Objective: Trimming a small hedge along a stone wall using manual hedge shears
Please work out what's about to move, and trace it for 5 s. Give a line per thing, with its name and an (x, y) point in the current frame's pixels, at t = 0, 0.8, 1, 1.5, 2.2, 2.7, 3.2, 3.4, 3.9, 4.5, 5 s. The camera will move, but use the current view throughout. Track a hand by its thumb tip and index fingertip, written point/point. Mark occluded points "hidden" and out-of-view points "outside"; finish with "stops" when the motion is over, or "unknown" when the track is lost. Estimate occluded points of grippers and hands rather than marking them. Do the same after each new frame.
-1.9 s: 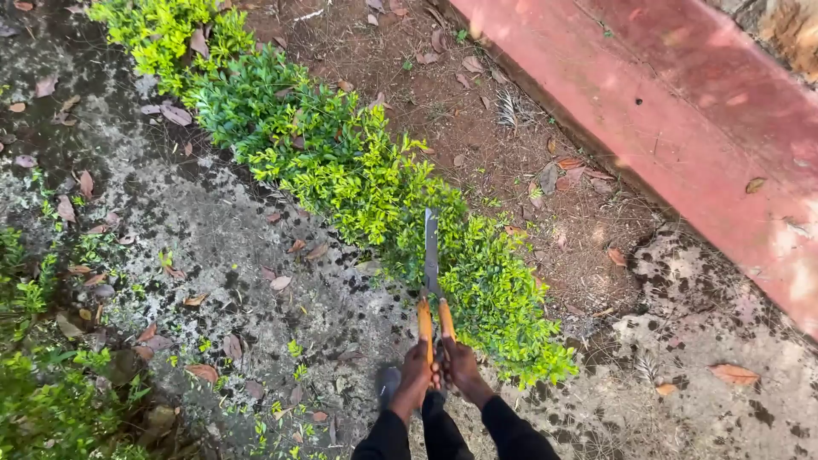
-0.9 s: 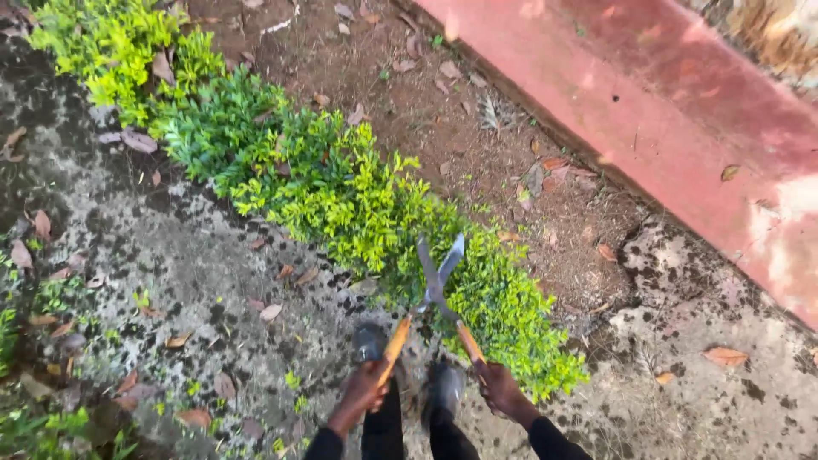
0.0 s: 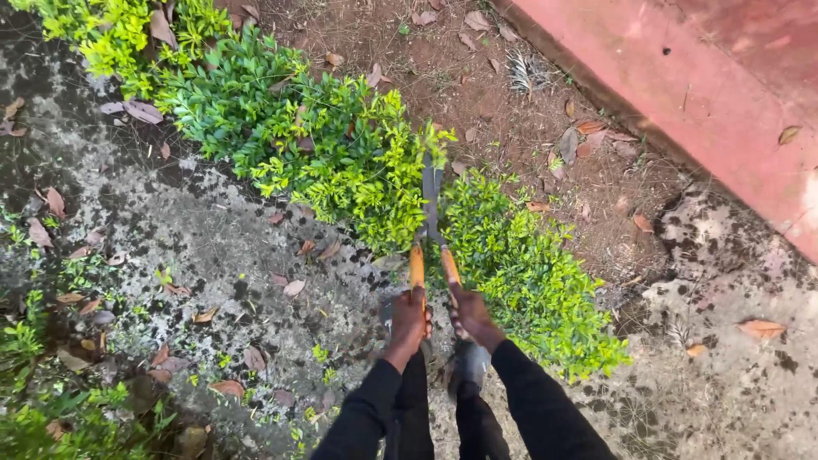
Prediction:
hedge shears with wooden handles: (431, 229) (424, 214) (426, 202) (428, 231) (407, 246) (397, 243) (380, 249) (376, 244) (367, 228) (391, 200) (368, 207)
left hand: (421, 286)/(429, 303) (372, 267)/(371, 287) (371, 238)/(375, 256) (367, 294)/(375, 304) (374, 324)/(380, 323) (388, 309)/(401, 324) (382, 305)/(397, 318) (355, 320)/(362, 332) (370, 285)/(380, 303) (373, 287)/(380, 300) (368, 263)/(376, 282)
right hand: (453, 274)/(453, 299) (472, 275)/(470, 296) (466, 255)/(462, 276) (481, 298)/(485, 317) (449, 311)/(453, 334) (427, 297)/(438, 324) (401, 298)/(403, 323) (425, 300)/(433, 322) (391, 276)/(398, 301) (408, 255)/(406, 279) (394, 258)/(396, 280)

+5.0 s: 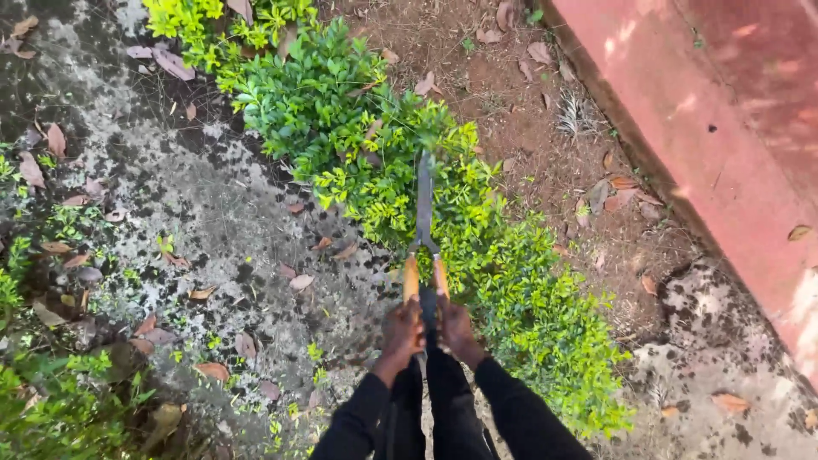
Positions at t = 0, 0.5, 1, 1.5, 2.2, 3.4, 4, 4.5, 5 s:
hedge shears with wooden handles: (423, 235) (454, 237) (471, 264) (468, 278) (455, 276) (417, 286) (407, 269) (407, 254) (407, 244)
left hand: (416, 295)/(420, 316) (409, 297)/(409, 311) (414, 319)/(410, 329) (425, 342)/(422, 357) (415, 347)/(413, 362) (392, 366)/(395, 380) (385, 346)/(389, 362) (380, 334)/(384, 348) (416, 307)/(429, 326)
right hand: (438, 292)/(435, 313) (484, 309)/(475, 316) (504, 338)/(507, 364) (498, 351)/(501, 379) (505, 341)/(509, 365) (477, 336)/(487, 355) (466, 315)/(480, 339) (468, 302)/(480, 326) (437, 296)/(446, 321)

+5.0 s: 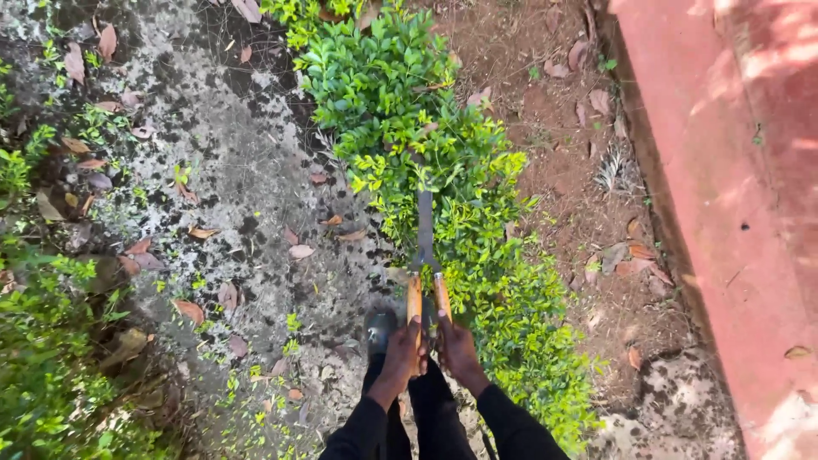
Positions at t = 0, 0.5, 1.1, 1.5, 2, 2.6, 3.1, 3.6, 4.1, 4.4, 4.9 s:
hedge shears with wooden handles: (426, 252) (434, 226) (430, 223) (441, 229) (452, 242) (451, 231) (457, 213) (456, 208) (461, 206) (458, 203) (466, 194)
left hand: (417, 316)/(423, 338) (398, 291)/(395, 311) (388, 288)/(388, 306) (400, 297)/(397, 315) (441, 310)/(445, 329) (444, 292)/(445, 314) (443, 270)/(446, 290) (415, 262)/(414, 282) (422, 259)/(422, 278) (444, 262)/(444, 281) (451, 252)/(451, 268)
right hand: (440, 311)/(441, 338) (474, 298)/(462, 306) (461, 289)/(465, 318) (473, 296)/(473, 324) (461, 309)/(456, 328) (451, 290)/(449, 308) (464, 271)/(459, 292) (475, 276)/(476, 287) (479, 270)/(475, 295) (472, 265)/(462, 290) (477, 253)/(461, 277)

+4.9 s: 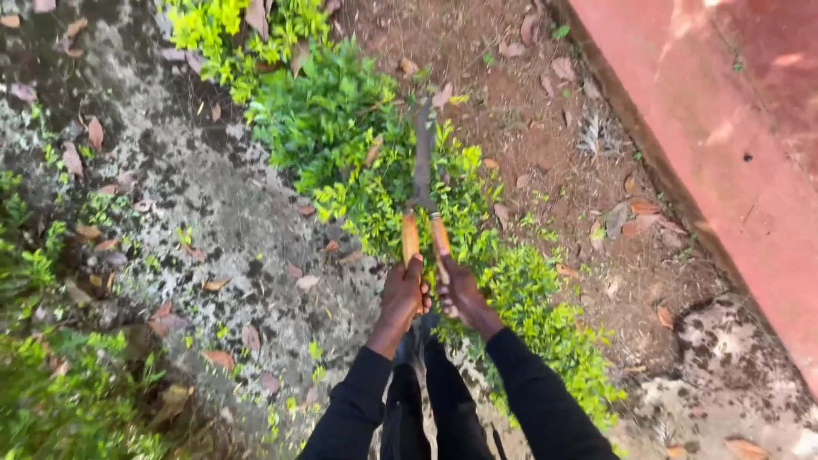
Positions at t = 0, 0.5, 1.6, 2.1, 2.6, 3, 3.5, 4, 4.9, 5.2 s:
hedge shears with wooden handles: (422, 197) (448, 213) (451, 264) (380, 281) (374, 262) (357, 260) (362, 246) (348, 262) (344, 236) (347, 236)
left hand: (417, 257)/(425, 271) (439, 260)/(441, 276) (423, 341)/(420, 348) (348, 354)/(364, 373) (354, 336)/(369, 354) (361, 319)/(384, 337) (344, 320)/(357, 335) (322, 341)/(331, 358) (338, 299)/(352, 311) (312, 314)/(324, 323)
right hand: (446, 251)/(437, 278) (471, 260)/(454, 288) (488, 337)/(491, 364) (446, 321)/(444, 325) (437, 310)/(437, 323) (392, 304)/(396, 329) (413, 294)/(411, 308) (417, 303)/(425, 323) (379, 284)/(380, 306) (405, 288)/(404, 308)

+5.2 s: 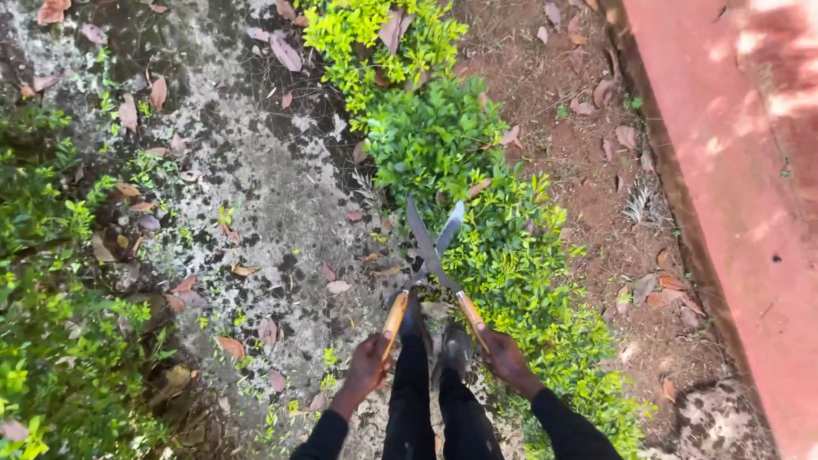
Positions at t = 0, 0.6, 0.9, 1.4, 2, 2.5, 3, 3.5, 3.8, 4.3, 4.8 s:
hedge shears with wooden handles: (432, 264) (448, 254) (436, 241) (444, 227) (440, 231) (422, 257) (405, 242) (417, 232) (415, 242) (402, 229) (424, 241)
left hand: (389, 336)/(394, 345) (397, 315)/(398, 329) (423, 296)/(432, 311) (420, 282)/(426, 294) (420, 283)/(429, 298) (407, 318)/(421, 336) (394, 300)/(406, 312) (388, 289)/(398, 304) (363, 305)/(370, 316) (391, 290)/(406, 307) (379, 297)/(384, 314)
right hand: (482, 328)/(473, 346) (490, 316)/(490, 342) (450, 291)/(439, 313) (460, 280)/(446, 300) (455, 283)/(444, 307) (446, 312)/(441, 335) (424, 294)/(419, 317) (448, 292)/(445, 304) (463, 302)/(469, 329) (430, 282)/(423, 312) (457, 300)/(455, 328)

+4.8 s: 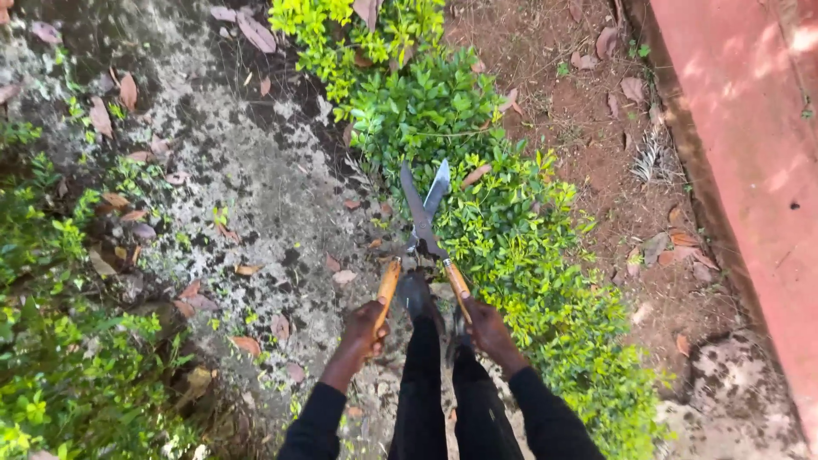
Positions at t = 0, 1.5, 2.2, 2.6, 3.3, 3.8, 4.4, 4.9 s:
hedge shears with wooden handles: (423, 234) (434, 215) (469, 236) (474, 243) (475, 237) (504, 254) (521, 251) (547, 247)
narrow dry brown leaf: (476, 175) (476, 175) (476, 175) (476, 175) (476, 175) (476, 175) (426, 211) hidden
left hand: (382, 298)/(388, 314) (419, 278)/(435, 293) (451, 303)/(466, 323) (422, 297)/(424, 312) (452, 295)/(463, 306) (475, 296)/(487, 302) (416, 227)/(422, 213) (574, 227)/(563, 181)
right hand: (462, 292)/(463, 321) (456, 274)/(448, 300) (490, 301)/(481, 335) (508, 337)/(505, 313) (491, 294)/(482, 320) (521, 317)/(505, 345) (540, 315)/(525, 344) (559, 315)/(540, 341)

